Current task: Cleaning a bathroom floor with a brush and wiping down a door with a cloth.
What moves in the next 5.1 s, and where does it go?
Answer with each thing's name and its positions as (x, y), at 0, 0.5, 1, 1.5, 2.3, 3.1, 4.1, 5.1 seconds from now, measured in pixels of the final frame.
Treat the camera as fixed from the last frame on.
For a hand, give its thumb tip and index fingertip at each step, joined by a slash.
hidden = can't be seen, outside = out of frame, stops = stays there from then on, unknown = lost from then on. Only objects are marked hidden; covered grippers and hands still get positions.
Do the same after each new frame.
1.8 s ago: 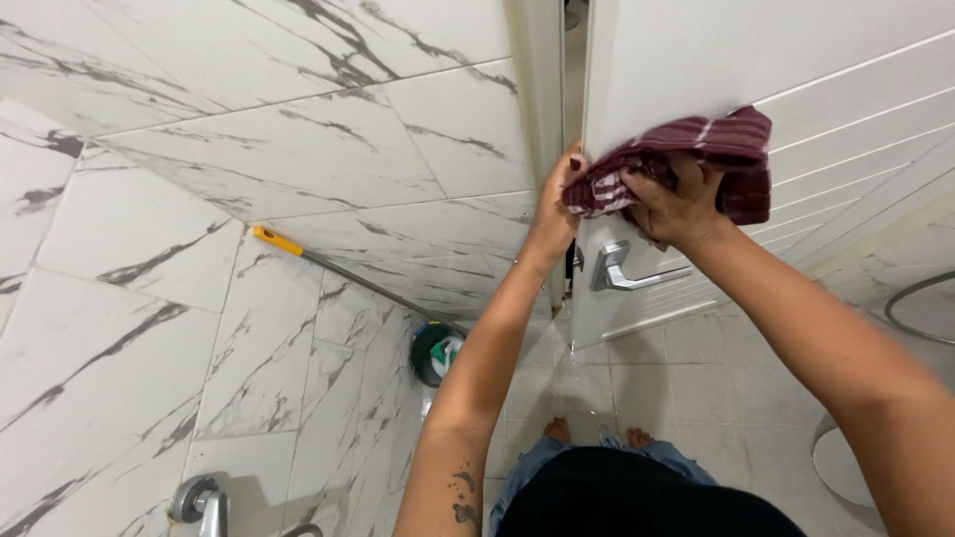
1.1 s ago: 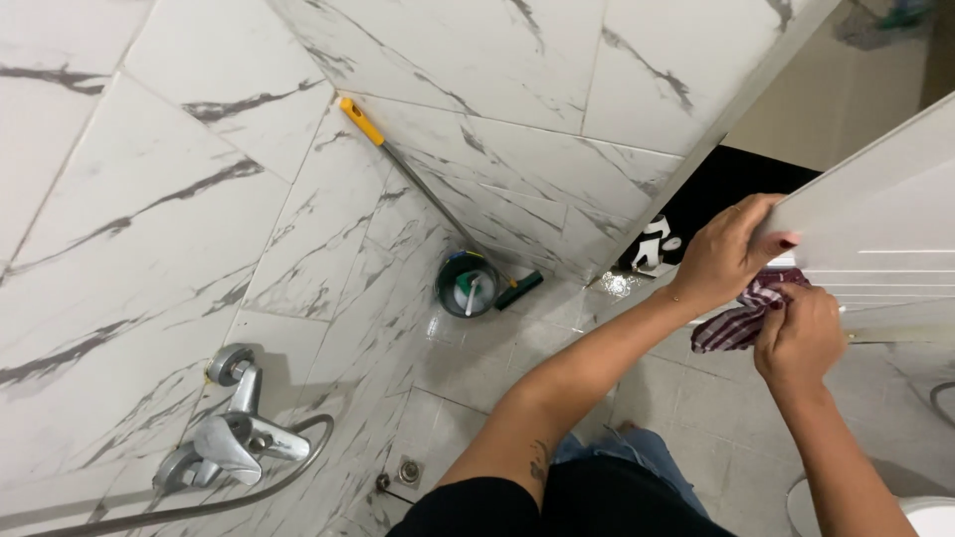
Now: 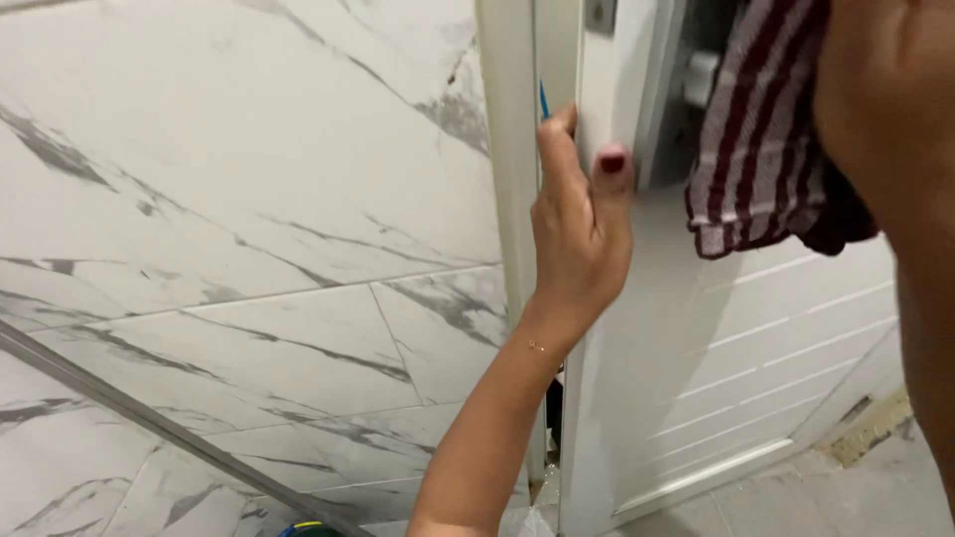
maroon checked cloth: (768, 142) outside outside outside outside outside (717, 361) (896, 50)
white panelled door: (731, 298) outside outside outside outside (941, 229) (901, 308) outside
left hand: (622, 158)/(594, 112) (867, 181)/(740, 116) (861, 173)/(734, 118) (856, 181)/(731, 133) (818, 209)/(708, 218) (856, 236)/(730, 203) (632, 203)/(588, 150) (636, 223)/(627, 180)
right hand: (792, 67)/(811, 29) outside outside outside outside outside (642, 400)/(634, 353) outside

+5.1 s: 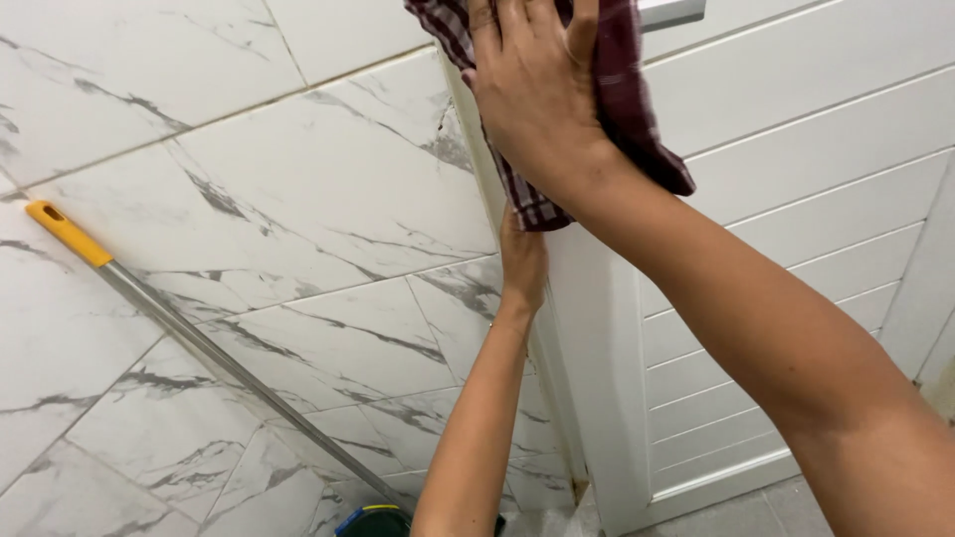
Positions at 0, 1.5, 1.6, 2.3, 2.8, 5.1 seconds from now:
maroon checked cloth: (597, 90) (611, 479) (619, 479) (682, 376) (768, 399) (747, 451)
white panelled door: (761, 209) (681, 316) (676, 318) (698, 328) (709, 315) hidden
left hand: (538, 202)/(543, 181) (552, 225)/(536, 193) (557, 221)/(536, 195) (567, 280)/(521, 246) (604, 280)/(553, 246) unknown
right hand: (482, 61)/outside (584, 508)/(584, 500) (583, 484)/(590, 476) (646, 393)/(649, 368) (724, 391)/(748, 376) (708, 461)/(711, 446)

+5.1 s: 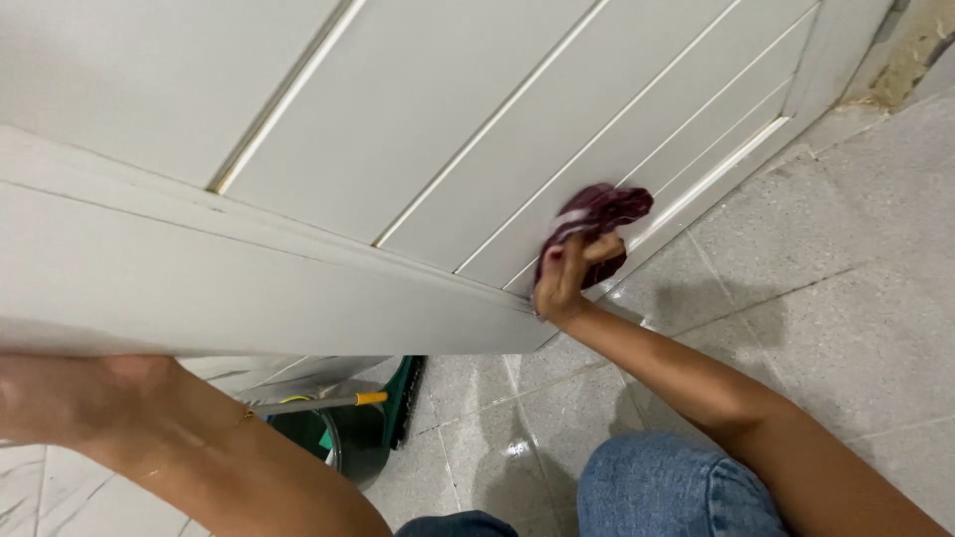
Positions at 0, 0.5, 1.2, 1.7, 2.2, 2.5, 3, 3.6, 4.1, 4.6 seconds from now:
maroon checked cloth: (592, 221) (583, 268) (546, 314) (451, 301) (540, 328) (576, 313) (715, 210) (796, 295) (745, 320) (842, 374)
white panelled door: hidden hidden (449, 202) (446, 240) (439, 259) (450, 257) (466, 247) (438, 258) stops
right hand: (546, 253)/(548, 232) (549, 303)/(548, 300) (530, 321)/(520, 315) (418, 345)/(392, 322) (530, 323)/(510, 314) (580, 316)/(562, 309) (716, 251)/(673, 255) (842, 252)/(806, 246) (762, 379)/(787, 296) (848, 426)/(841, 400)

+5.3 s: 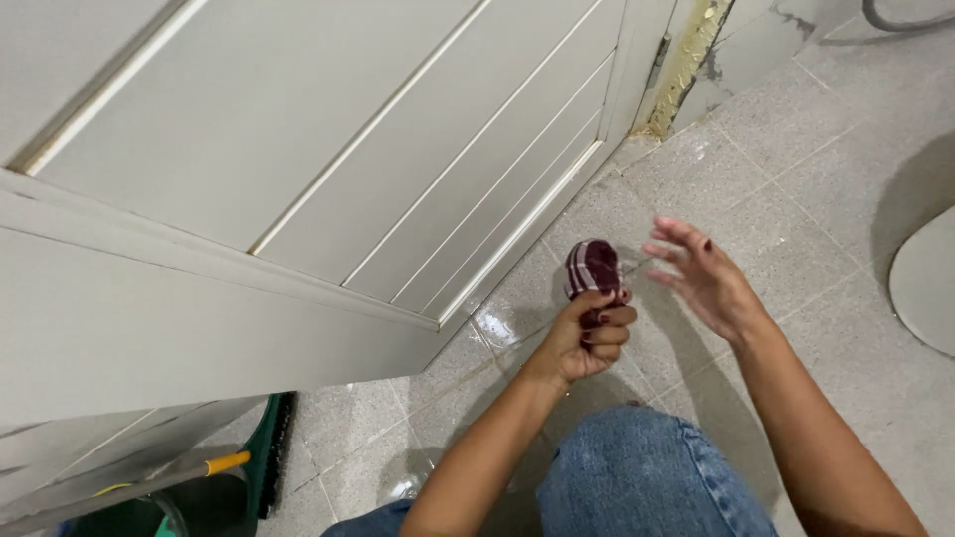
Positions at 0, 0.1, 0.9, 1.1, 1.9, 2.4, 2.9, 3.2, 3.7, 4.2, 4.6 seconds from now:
maroon checked cloth: (595, 280) (639, 295) (626, 309) (641, 328) (599, 300) (639, 340) (571, 297) (560, 291) (597, 296) (647, 326) (575, 310)
left hand: (615, 304)/(628, 303) (632, 315)/(651, 327) (630, 327)/(640, 340) (642, 340)/(648, 353) (616, 321)/(608, 328) (662, 362)/(640, 370) (594, 307)/(591, 300) (586, 301)/(568, 286) (625, 325)/(608, 321) (651, 355)/(643, 364) (606, 328)/(599, 319)
right hand: (685, 244)/(644, 223) (700, 242)/(620, 227) (660, 237)/(599, 274) (689, 243)/(653, 278) (579, 244)/(577, 264) (605, 284)/(634, 312) (544, 286)/(556, 305) (540, 273)/(547, 293) (589, 236)/(592, 264) (640, 247)/(658, 295) (547, 287)/(571, 318)

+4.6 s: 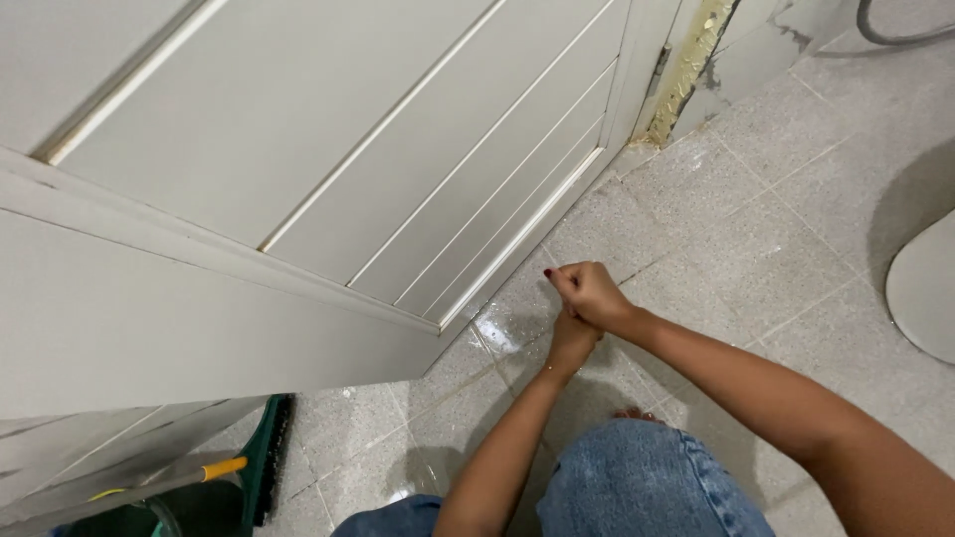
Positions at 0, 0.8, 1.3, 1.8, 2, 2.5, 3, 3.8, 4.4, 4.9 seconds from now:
maroon checked cloth: (575, 298) (581, 286) (604, 288) (601, 264) (610, 261) stops
left hand: (606, 316)/(599, 307) (600, 308)/(589, 308) (620, 312)/(613, 303) (597, 288)/(593, 255) (600, 284)/(600, 257) (607, 289)/(606, 250) (605, 288)/(606, 252) stops
right hand: (548, 275)/(571, 305) (558, 247)/(567, 270) (598, 269)/(605, 259) (607, 240)/(614, 237) (619, 242)/(623, 238) (636, 245)/(637, 236) stops

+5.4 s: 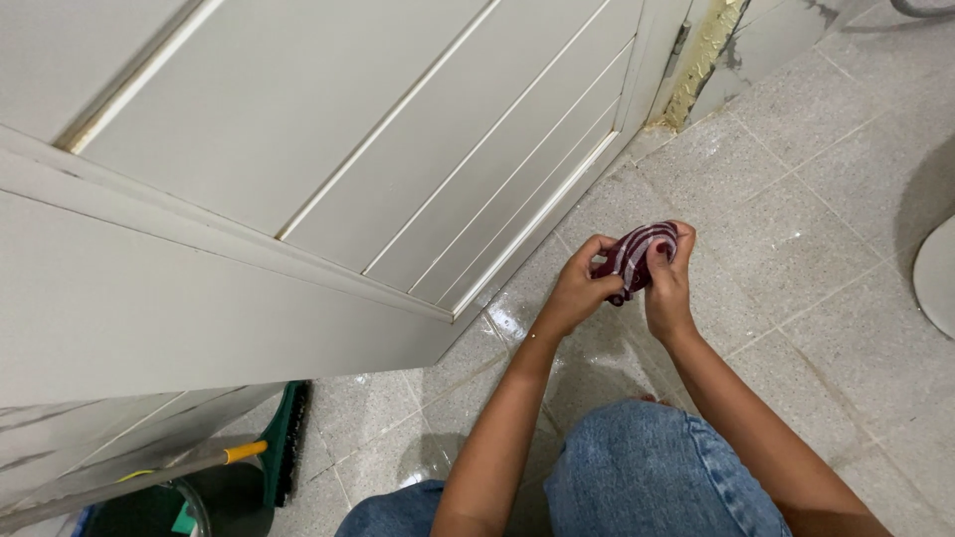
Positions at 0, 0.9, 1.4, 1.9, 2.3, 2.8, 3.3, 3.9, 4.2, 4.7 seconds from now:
maroon checked cloth: (634, 258) (633, 274) (599, 277) (593, 283) (625, 283) (626, 297) (634, 279) (637, 276) (639, 280) (627, 313)
left hand: (623, 282)/(625, 254) (635, 269)/(630, 258) (583, 229)/(586, 237) (591, 243)/(585, 239) (575, 242)/(585, 255) (585, 251)/(601, 256) (565, 252)/(571, 256) (587, 272)/(586, 240) (574, 251)/(551, 236) (620, 270)/(633, 265)
right hand: (659, 240)/(659, 230) (655, 238)/(654, 243) (608, 267)/(612, 252) (625, 261)/(611, 258) (664, 233)/(634, 244) (700, 268)/(657, 272) (696, 282)/(706, 251) (700, 281)/(693, 255) (691, 267)/(680, 271) (643, 275)/(631, 279)

